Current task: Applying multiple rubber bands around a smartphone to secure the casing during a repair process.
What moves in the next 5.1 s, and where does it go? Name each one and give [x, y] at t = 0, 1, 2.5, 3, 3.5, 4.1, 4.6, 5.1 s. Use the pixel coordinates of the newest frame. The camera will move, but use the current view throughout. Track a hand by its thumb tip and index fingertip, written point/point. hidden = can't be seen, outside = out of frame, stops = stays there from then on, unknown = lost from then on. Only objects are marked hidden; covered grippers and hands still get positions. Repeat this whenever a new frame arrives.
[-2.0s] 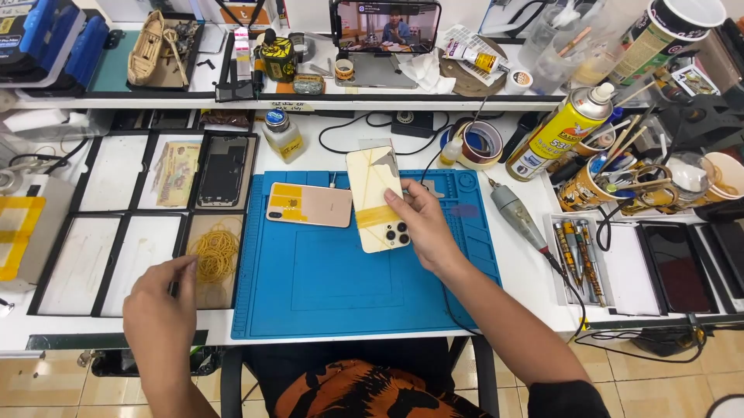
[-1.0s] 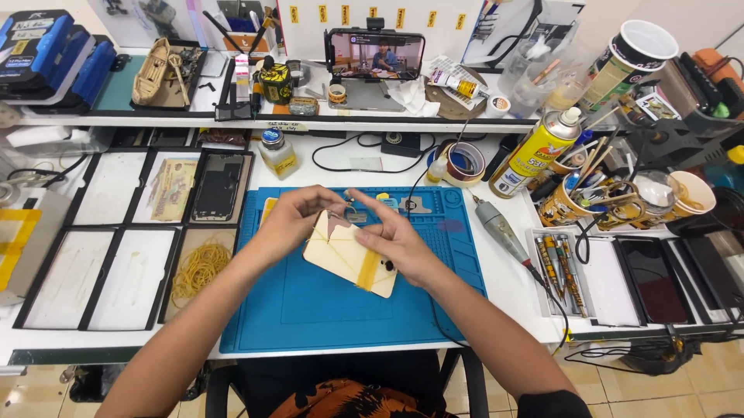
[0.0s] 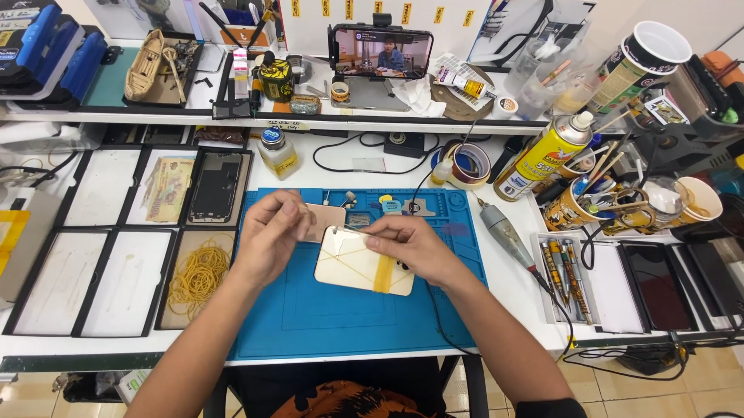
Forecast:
gold smartphone with cracked back: [365, 261] [382, 250] [369, 210] stops
yellow rubber band: [335, 226] [343, 244] [366, 208] [365, 202] [366, 204] stops
left hand: [293, 200]/[303, 217] [342, 220]/[329, 255] [371, 266]/[340, 219] [371, 263]/[337, 232] [370, 259]/[336, 234] [372, 262]/[338, 239] [372, 259]/[336, 234] [371, 256]/[338, 233]
right hand: [366, 239]/[362, 235] [380, 224]/[383, 229] [386, 217]/[399, 194] [386, 216]/[400, 196] [387, 213]/[402, 199] stops

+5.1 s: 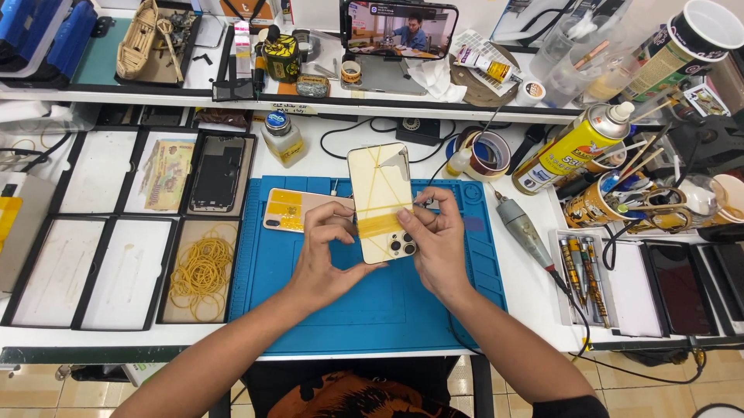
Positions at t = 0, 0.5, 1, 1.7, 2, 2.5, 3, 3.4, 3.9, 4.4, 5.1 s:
gold smartphone with cracked back: [382, 203] [382, 203] [386, 203] [376, 210] [373, 224] [380, 218] [355, 306] [363, 328] [368, 337] [375, 311] [393, 298]
yellow rubber band: hidden hidden hidden hidden hidden [159, 280] [319, 270] [338, 280] [336, 284] [344, 280] [337, 292]
left hand: [383, 258]/[349, 235] [383, 262]/[347, 242] [381, 259]/[346, 235] [193, 282]/[180, 272] [191, 291]/[178, 288] [156, 285]/[153, 278] [313, 271]/[319, 259] [332, 265]/[332, 259] [330, 260]/[331, 262] [327, 281]/[321, 283] [314, 270]/[313, 295]
right hand: [403, 211]/[419, 203] [403, 214]/[421, 207] [400, 214]/[422, 206] [380, 221]/[387, 196] [380, 217]/[376, 205] [394, 207]/[386, 199] [348, 286]/[332, 266] [349, 307]/[347, 296] [354, 317]/[347, 305] [365, 287]/[362, 287] [377, 267]/[381, 268]

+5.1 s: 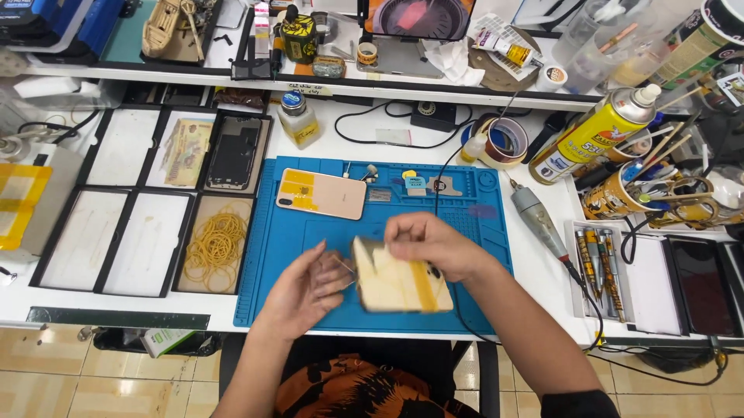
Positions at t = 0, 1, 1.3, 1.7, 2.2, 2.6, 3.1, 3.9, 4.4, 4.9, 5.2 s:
gold smartphone with cracked back: [401, 276] [383, 206] [392, 206] [386, 210] [381, 214] [385, 213] [382, 214] [381, 214] [377, 213] stops
yellow rubber band: [346, 268] [379, 198] [388, 199] [384, 206] [379, 209] hidden hidden hidden hidden hidden hidden
left hand: [324, 246]/[323, 270] [363, 239]/[333, 223] [407, 270]/[369, 241] [404, 274]/[366, 251] [404, 277]/[359, 255] [400, 281]/[361, 255] [399, 282]/[361, 260] [400, 282]/[360, 264] [400, 278]/[353, 271] stops
right hand: [386, 245]/[391, 246] [408, 201]/[410, 180] [418, 197]/[424, 184] [414, 202]/[420, 191] [409, 205]/[416, 194] [408, 205]/[416, 195] [408, 205]/[413, 195] [407, 207]/[412, 198] [401, 209]/[411, 194] stops

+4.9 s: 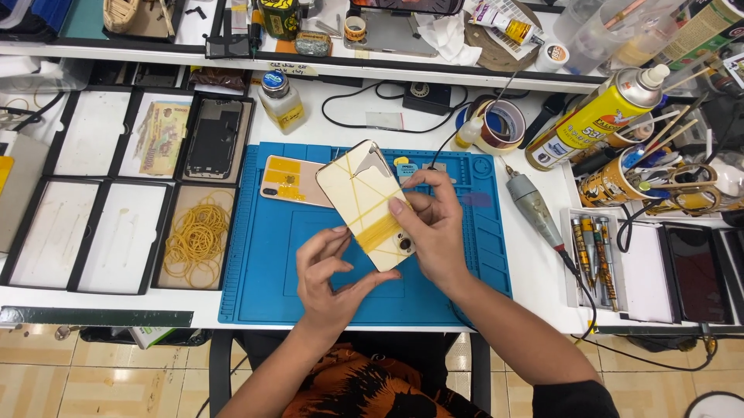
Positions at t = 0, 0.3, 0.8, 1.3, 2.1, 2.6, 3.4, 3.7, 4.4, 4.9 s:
gold smartphone with cracked back: [369, 206] [367, 205] [368, 203] [366, 204] [368, 203] [385, 195] [373, 208] [376, 209] [373, 214] [364, 221]
yellow rubber band: hidden hidden hidden hidden hidden hidden hidden hidden [170, 230] [158, 215]
left hand: [393, 272]/[344, 268] [393, 270]/[344, 270] [391, 269]/[344, 270] [391, 270]/[343, 267] [389, 269]/[341, 269] [367, 265]/[331, 246] [167, 233]/[166, 230] [165, 234]/[164, 229] [156, 236]/[157, 230] [145, 219]/[149, 213]
right hand: [396, 202]/[408, 186] [393, 206]/[407, 187] [394, 204]/[409, 189] [394, 206]/[410, 192] [430, 191]/[419, 192] [403, 182]/[409, 173] [389, 190]/[382, 197] [391, 191]/[386, 198] [387, 195]/[383, 199] [379, 201]/[369, 199]

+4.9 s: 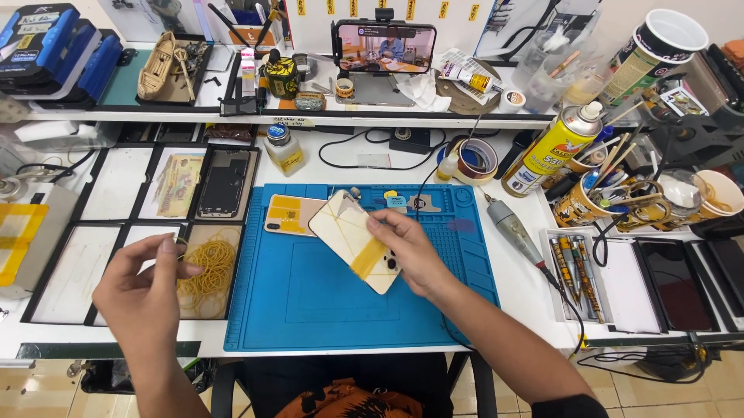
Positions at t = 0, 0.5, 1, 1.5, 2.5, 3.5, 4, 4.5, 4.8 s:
gold smartphone with cracked back: [356, 242] [359, 255] [365, 265] [405, 213] [363, 207] [374, 197] stops
yellow rubber band: [179, 240] [351, 215] [350, 224] [364, 225] hidden hidden hidden hidden hidden
left hand: [168, 243]/[172, 239] [345, 197]/[352, 200] [338, 208]/[338, 210] [328, 193]/[323, 236] [361, 233]/[318, 179] [367, 250]/[347, 193] [368, 252]/[349, 200] [366, 252]/[348, 205] [366, 253]/[349, 209]
right hand: [368, 223]/[360, 223] [368, 233]/[358, 223] [361, 239]/[362, 240] [408, 191]/[398, 203] [383, 208]/[384, 186] [396, 199]/[399, 196] [398, 201]/[402, 201] stops

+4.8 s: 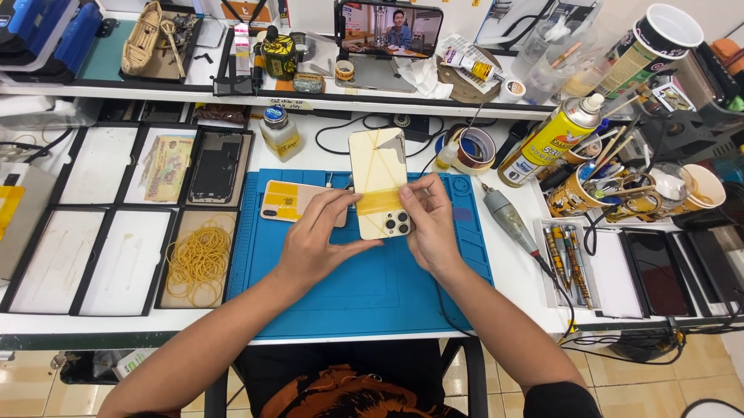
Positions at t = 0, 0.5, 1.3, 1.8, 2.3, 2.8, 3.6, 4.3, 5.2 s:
gold smartphone with cracked back: [380, 183] [381, 183] [380, 183] [374, 206] [380, 202] [363, 228] [363, 241] [401, 202] [378, 210]
yellow rubber band: hidden hidden hidden hidden hidden [237, 219] [352, 207] [371, 217] hidden
left hand: [373, 239]/[359, 195] [372, 237]/[358, 193] [359, 243]/[350, 183] [204, 260]/[195, 258] [183, 261]/[183, 255] [238, 216]/[238, 207] [336, 183]/[344, 196] [345, 199]/[337, 242] [353, 215]/[349, 184]
right hand: [407, 186]/[411, 190] [406, 185]/[411, 192] [405, 185]/[403, 190] [393, 195]/[384, 193] [397, 191]/[393, 193] [376, 213]/[365, 195] [367, 220]/[362, 218] [407, 183]/[399, 187] [398, 190]/[390, 180]

